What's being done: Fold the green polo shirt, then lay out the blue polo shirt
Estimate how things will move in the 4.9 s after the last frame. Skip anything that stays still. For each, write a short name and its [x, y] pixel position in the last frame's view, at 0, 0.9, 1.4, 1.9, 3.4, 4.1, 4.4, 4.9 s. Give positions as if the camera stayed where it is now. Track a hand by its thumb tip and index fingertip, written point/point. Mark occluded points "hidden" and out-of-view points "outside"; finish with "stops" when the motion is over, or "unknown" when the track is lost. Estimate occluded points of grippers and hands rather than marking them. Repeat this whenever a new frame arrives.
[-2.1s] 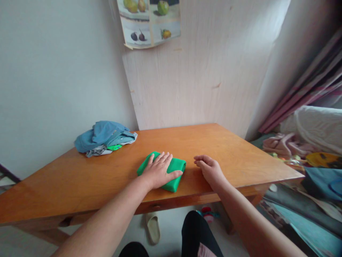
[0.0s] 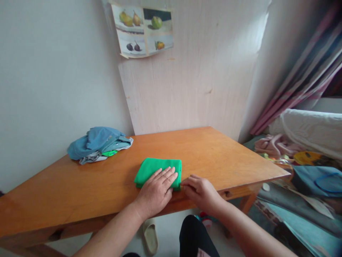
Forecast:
green polo shirt: [159, 173] [162, 175] [159, 179] [159, 177] [168, 174] [169, 172] [169, 182] [179, 173]
left hand: [168, 188]/[179, 176] [156, 166]/[160, 156] [158, 165]/[160, 158] [157, 169]/[159, 160] [146, 162]/[148, 159] [193, 195]/[185, 166] [185, 207]/[186, 178] [176, 169]/[174, 160]
right hand: [186, 186]/[181, 188] [171, 150]/[171, 156] [158, 169]/[166, 159] [156, 175]/[165, 161] [164, 172]/[173, 159] [206, 165]/[201, 165] [208, 192]/[204, 204] [200, 193]/[191, 193]

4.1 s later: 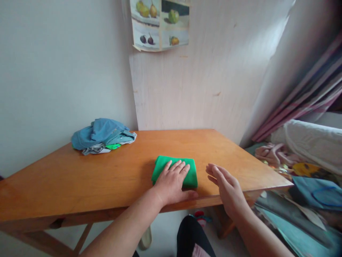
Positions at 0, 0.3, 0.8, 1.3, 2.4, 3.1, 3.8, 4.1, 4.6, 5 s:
green polo shirt: [175, 171] [174, 181] [194, 175] [186, 168] [182, 172] [182, 171] [184, 170] stops
left hand: [197, 196]/[191, 167] [188, 207]/[192, 178] [189, 170]/[186, 160] [169, 161]/[165, 157] [157, 168]/[159, 166] [167, 164]/[166, 167] [167, 163]/[167, 162] [167, 162]/[169, 161] [166, 163]/[169, 162] [166, 151]/[167, 155]
right hand: [214, 168]/[208, 167] [214, 194]/[209, 206] [208, 195]/[197, 194] [202, 169]/[195, 170] [177, 167]/[177, 156] [175, 172]/[172, 159] [178, 179]/[168, 165] [182, 178]/[168, 165] [175, 187]/[166, 171] [172, 188]/[166, 169]

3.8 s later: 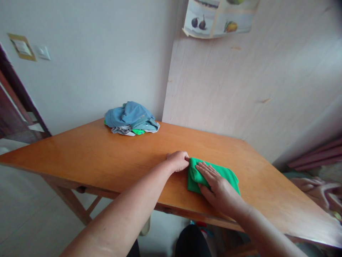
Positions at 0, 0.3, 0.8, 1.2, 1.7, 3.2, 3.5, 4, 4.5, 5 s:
green polo shirt: [213, 178] [213, 178] [216, 180] [218, 180] [216, 181] [212, 180] [213, 179] [214, 179] [226, 167] [234, 151]
left hand: [190, 163]/[189, 162] [190, 163]/[192, 161] [188, 163]/[191, 163] [192, 150]/[192, 155] [214, 168]/[207, 159] [186, 152]/[177, 152] [183, 155]/[176, 153] [183, 153]/[176, 153] unknown
right hand: [203, 186]/[194, 167] [207, 187]/[194, 167] [199, 194]/[191, 173] [197, 196]/[192, 171] [218, 165]/[211, 162] [213, 165]/[211, 156] [191, 174]/[192, 160] [193, 176]/[196, 162] [212, 172]/[212, 163] [230, 157]/[227, 150]

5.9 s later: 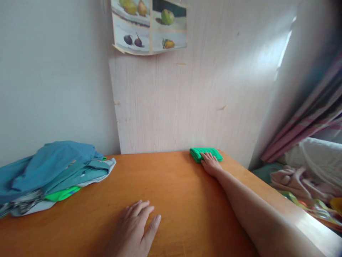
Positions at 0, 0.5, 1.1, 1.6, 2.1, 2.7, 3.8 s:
blue polo shirt: [45, 166] [45, 166] [45, 166] [45, 166] [45, 166] [36, 172] [49, 162]
left hand: [156, 219]/[155, 209] [157, 216]/[155, 209] [152, 208]/[152, 203] [95, 183]/[98, 181] [78, 186]/[74, 184] [73, 162]/[77, 163] [27, 149]/[35, 150]
right hand: [203, 161]/[201, 154] [204, 161]/[205, 164] [186, 195]/[191, 203] stops

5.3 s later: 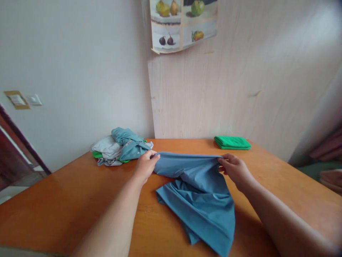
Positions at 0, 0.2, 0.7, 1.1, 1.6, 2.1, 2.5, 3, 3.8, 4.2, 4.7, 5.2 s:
blue polo shirt: [199, 193] [204, 180] [186, 202] [189, 203] [185, 208] [184, 207] stops
left hand: [160, 155]/[159, 157] [160, 151]/[159, 152] [157, 149]/[157, 154] [180, 167]/[182, 167] [190, 180]/[190, 179] [193, 178]/[191, 175] [192, 176]/[188, 175] [194, 176]/[190, 174] [195, 175]/[188, 177] [192, 177]/[189, 179] [190, 181]/[191, 182] [191, 170]/[190, 174]
right hand: [216, 158]/[219, 161] [223, 152]/[224, 154] [227, 157]/[217, 162] [210, 169]/[212, 171] [199, 172]/[199, 167] [199, 173]/[199, 174] [196, 173]/[199, 175] [195, 174]/[197, 176] [195, 176]/[197, 178] [195, 179]/[197, 180] [197, 182]/[198, 184] [203, 163]/[206, 167]

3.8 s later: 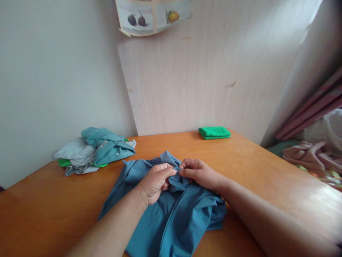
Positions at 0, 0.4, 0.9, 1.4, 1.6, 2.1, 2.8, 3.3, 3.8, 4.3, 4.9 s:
left hand: [179, 171]/[173, 174] [177, 173]/[173, 176] [175, 178]/[176, 178] [175, 166]/[174, 170] [182, 174]/[178, 173] [180, 174]/[178, 173] [181, 177]/[177, 176] [178, 177]/[177, 178] [180, 177]/[184, 178] [176, 171]/[178, 170] [181, 176]/[182, 166]
right hand: [178, 173]/[182, 174] [180, 175]/[181, 175] [183, 178]/[183, 179] [187, 157]/[190, 160] [187, 157]/[191, 161] [186, 166]/[187, 167] [182, 176]/[182, 176] [184, 176]/[183, 177] [180, 166]/[184, 174] [189, 154]/[191, 161] [189, 159]/[190, 168]

